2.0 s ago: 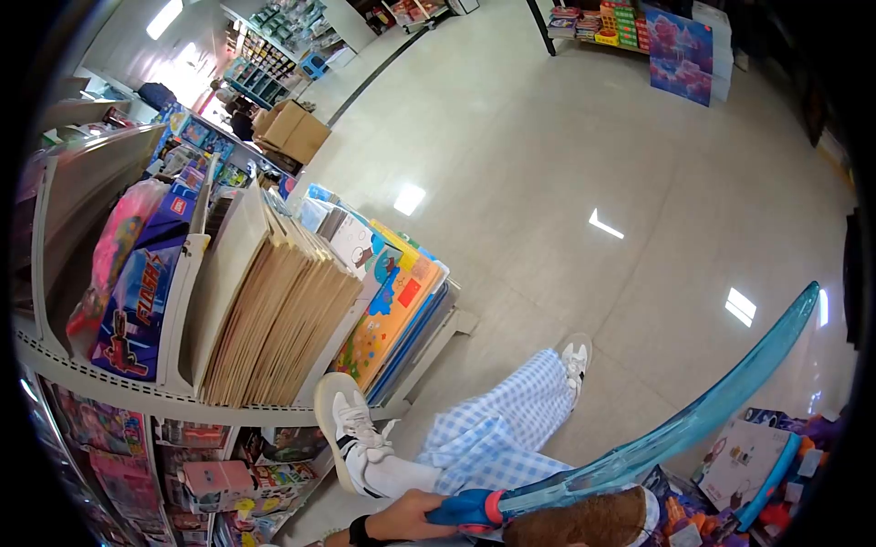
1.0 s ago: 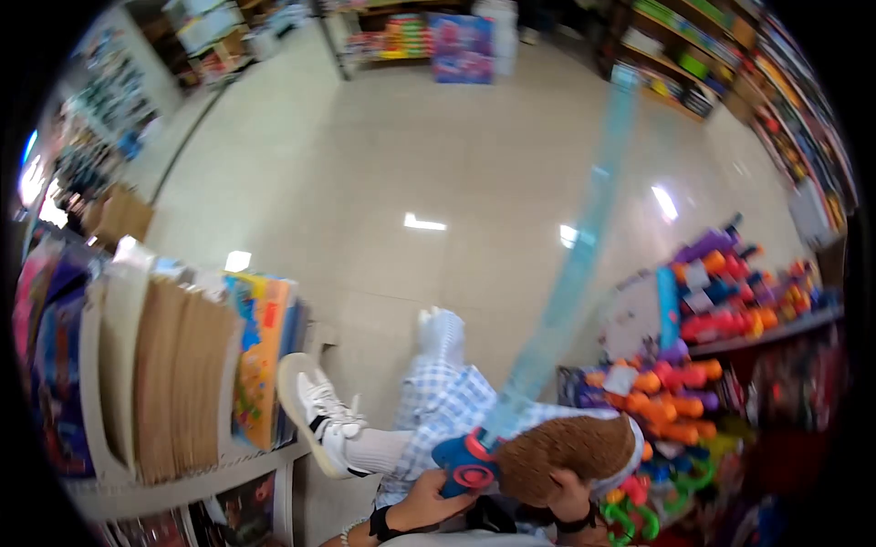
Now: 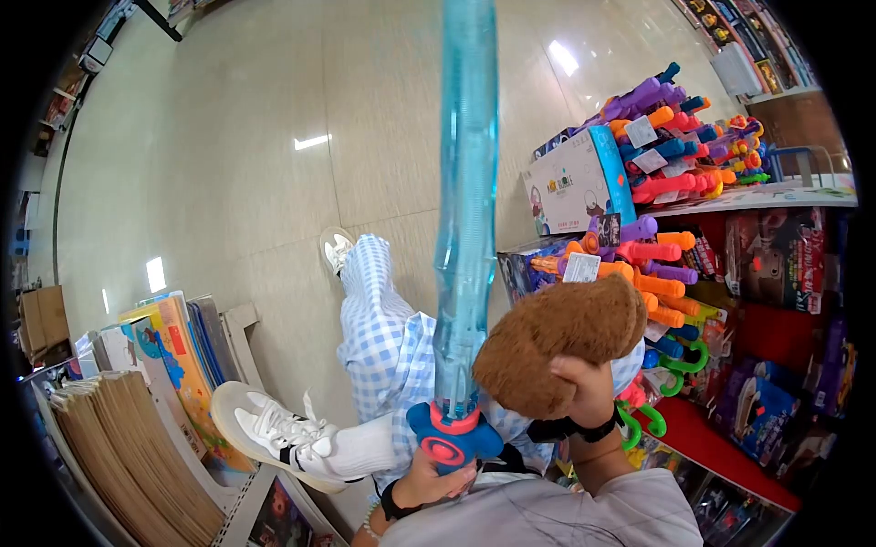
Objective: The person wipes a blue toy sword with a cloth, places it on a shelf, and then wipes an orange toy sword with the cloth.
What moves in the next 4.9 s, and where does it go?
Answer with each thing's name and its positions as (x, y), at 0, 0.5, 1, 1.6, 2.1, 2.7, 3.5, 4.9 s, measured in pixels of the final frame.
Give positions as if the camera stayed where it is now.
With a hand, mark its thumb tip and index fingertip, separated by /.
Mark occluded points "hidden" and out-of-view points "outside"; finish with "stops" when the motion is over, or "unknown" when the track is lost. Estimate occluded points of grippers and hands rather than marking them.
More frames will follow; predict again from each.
blue toy sword: (465, 260) (386, 272) (419, 278) (422, 370) (423, 348) (454, 361) (478, 366) (483, 366)
brown cloth: (558, 339) (535, 350) (552, 380) (602, 471) (529, 338) (549, 371) (589, 358) (474, 436)
left hand: (473, 466)/(468, 464) (449, 483)/(456, 467) (468, 485)/(473, 460) (446, 498)/(443, 497) (381, 470)/(371, 469) (370, 466)/(358, 462) (376, 466)/(365, 461) (378, 465)/(366, 466)
right hand: (538, 370)/(538, 318) (518, 382)/(518, 322) (537, 420)/(527, 365) (602, 482)/(607, 452) (529, 343)/(541, 303) (520, 392)/(556, 343) (550, 376)/(594, 336) (452, 462)/(446, 426)

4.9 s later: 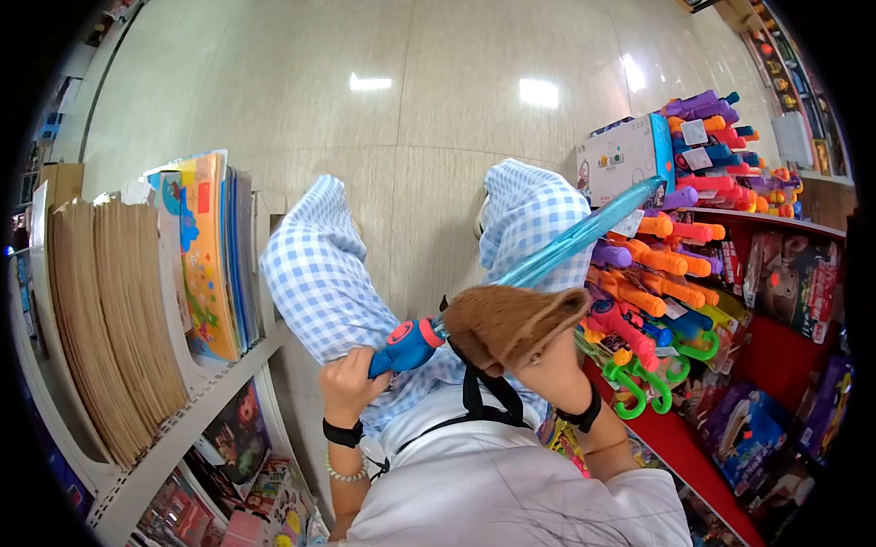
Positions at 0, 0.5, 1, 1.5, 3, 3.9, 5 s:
blue toy sword: (520, 278) (522, 272) (532, 264) (524, 259) (534, 270) (530, 279) (523, 293)
brown cloth: (512, 323) (471, 336) (467, 332) (468, 319) (681, 235) (666, 250) (654, 266)
left hand: (382, 362)/(370, 357) (388, 363)/(369, 357) (389, 362)/(370, 351) (394, 354)/(377, 340) (390, 367)/(374, 364) stops
right hand: (479, 352)/(487, 303) (449, 348)/(436, 334) (446, 336)/(439, 322) (459, 334)/(435, 315) (653, 235)/(672, 220) (634, 252)/(650, 239) (626, 269)/(652, 252)

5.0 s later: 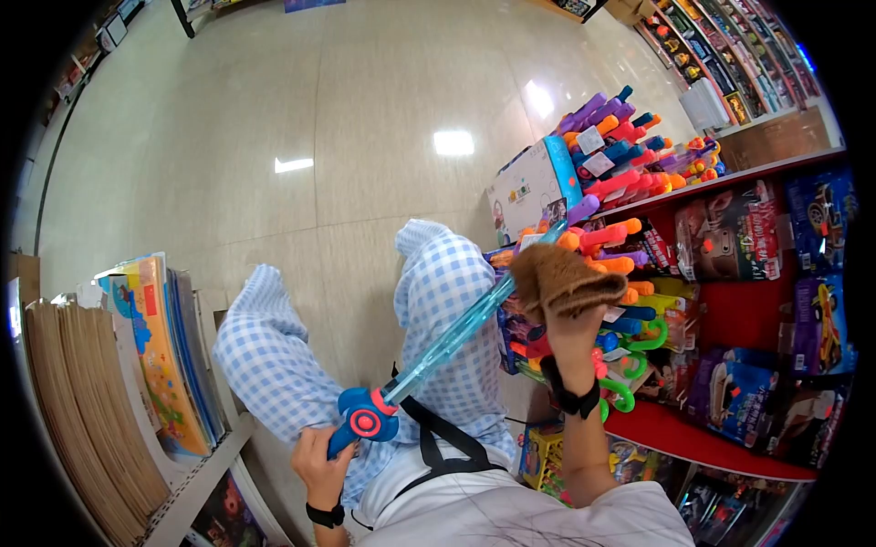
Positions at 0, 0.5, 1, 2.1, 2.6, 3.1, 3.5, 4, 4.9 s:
blue toy sword: (449, 342) (436, 350) (438, 336) (413, 355) (419, 326) (423, 320) stops
brown cloth: (564, 280) (525, 298) (423, 402) (490, 323) (481, 354) (492, 355) stops
left hand: (347, 439)/(332, 433) (350, 440)/(334, 434) (344, 429)/(334, 427) (347, 431)/(334, 427) (341, 429)/(326, 413) stops
right hand: (536, 293)/(558, 268) (512, 309)/(532, 273) (422, 414)/(418, 367) (467, 339)/(487, 300) (476, 373)/(457, 341) (495, 368)/(461, 351) stops

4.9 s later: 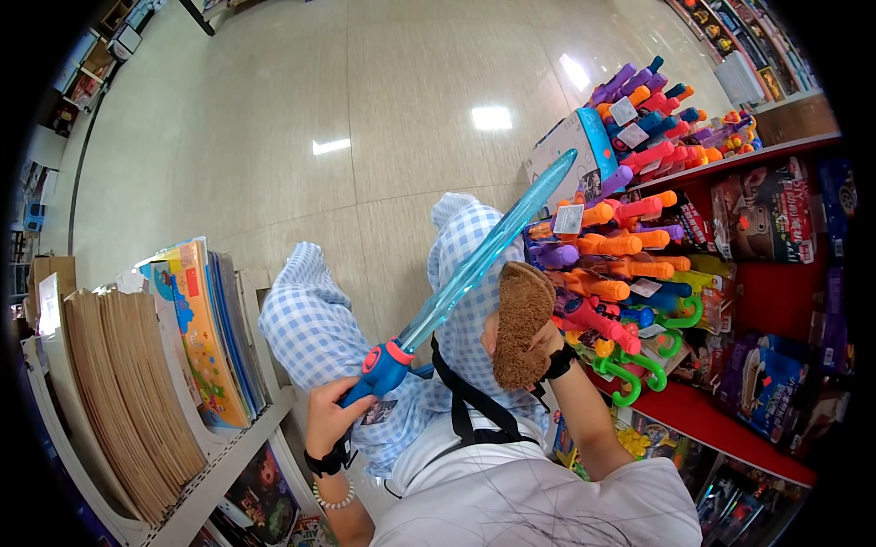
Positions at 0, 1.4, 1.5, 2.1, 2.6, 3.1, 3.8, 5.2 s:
blue toy sword: (457, 289) (388, 298) (381, 301) (385, 322) (383, 304) (381, 304) (367, 291) (376, 272)
brown cloth: (523, 324) (534, 318) (536, 318) (550, 315) (558, 313) (550, 313) (531, 290) (427, 334)
left hand: (369, 397)/(363, 385) (374, 399)/(392, 405) (374, 386)/(391, 393) (383, 381)/(389, 376) (386, 375)/(371, 354) (381, 378)/(368, 362) (364, 379)/(352, 360) (399, 367)/(386, 331)
right hand: (527, 340)/(491, 319) (545, 340)/(503, 320) (545, 340)/(504, 319) (561, 318)/(533, 322) (570, 310)/(545, 315) (563, 314)/(534, 318) (545, 293)/(521, 303) (426, 351)/(405, 330)

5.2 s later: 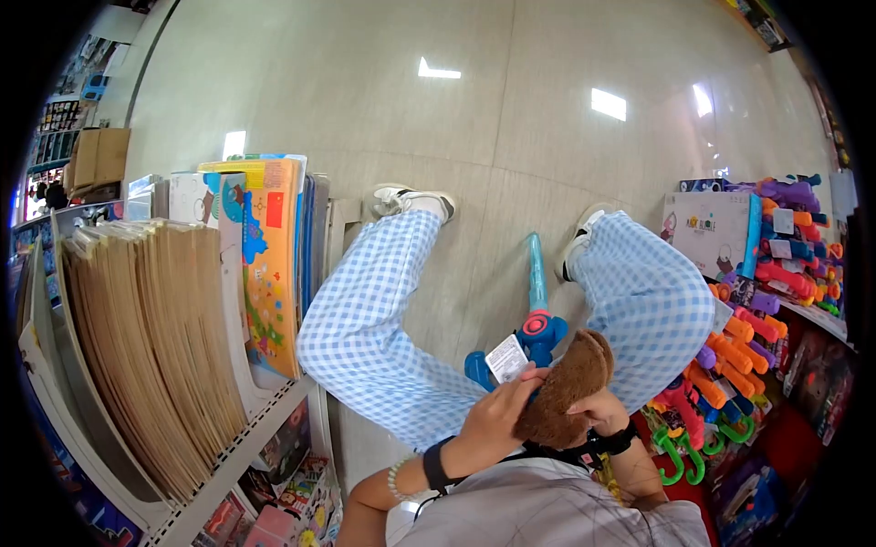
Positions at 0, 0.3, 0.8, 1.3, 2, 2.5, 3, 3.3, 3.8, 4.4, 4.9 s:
blue toy sword: (538, 297) (550, 282) (573, 260) (575, 259) (559, 299) (566, 295) (575, 310) (565, 342) (524, 403) (516, 407) (525, 409)
brown cloth: (568, 388) (585, 371) (598, 346) (601, 342) (564, 361) (564, 362) (593, 375) (607, 382) (588, 393) (575, 396) (604, 374)
left hand: (529, 413)/(534, 376) (433, 312)/(434, 294) (433, 229)/(424, 217) (375, 230)/(373, 225) (519, 388)/(523, 358) (531, 380)/(533, 342) (550, 354)/(545, 322) (560, 367)/(544, 344) (524, 420)/(508, 402) (535, 419)/(518, 401) (536, 423)/(521, 404)
right hand: (565, 410)/(542, 369) (589, 394)/(554, 368) (603, 377)/(567, 356) (614, 367)/(568, 363) (561, 382)/(545, 345) (566, 368)/(546, 339) (606, 385)/(582, 347) (616, 385)/(596, 362) (574, 400)/(576, 371) (548, 419)/(550, 387) (579, 388)/(583, 366)

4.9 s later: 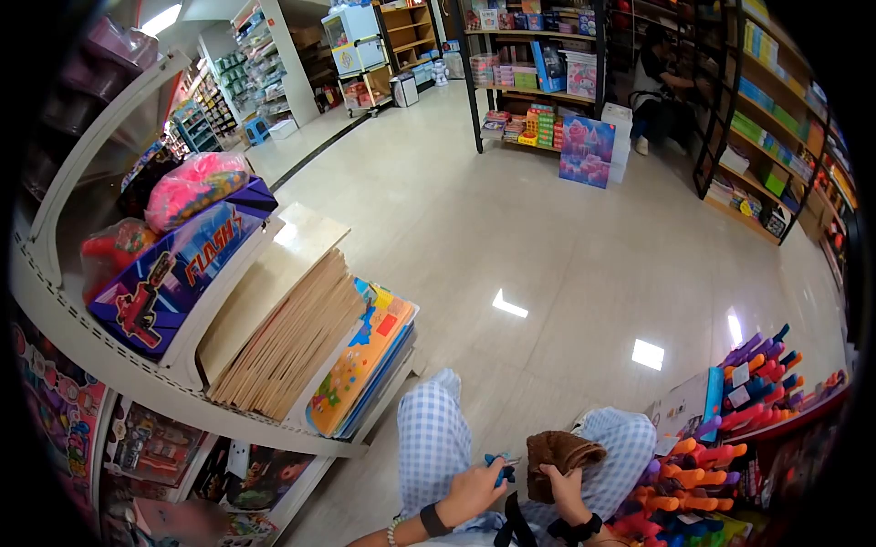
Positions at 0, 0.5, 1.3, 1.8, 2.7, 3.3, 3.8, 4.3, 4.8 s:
blue toy sword: (502, 466) (489, 466) (487, 450) (512, 312) (545, 212) (573, 211) (615, 224) (618, 234) (633, 240)
brown cloth: (561, 457) (530, 464) (523, 451) (586, 398) (603, 292) (604, 295) (620, 298) (622, 303) (633, 315)
left hand: (508, 479)/(500, 463) (495, 483)/(488, 470) (482, 456)/(476, 448) (431, 325)/(442, 322) (550, 313)/(552, 290) (564, 292)/(568, 292) (560, 281)/(587, 306) (600, 315)/(598, 300) (591, 305)/(597, 299)
right hand: (542, 462)/(547, 452) (513, 469)/(515, 463) (508, 457)/(515, 455) (579, 407)/(581, 389) (592, 297)/(599, 278) (599, 299)/(600, 287) (598, 296)/(595, 292) (598, 303)/(597, 303) (612, 309)/(595, 306)

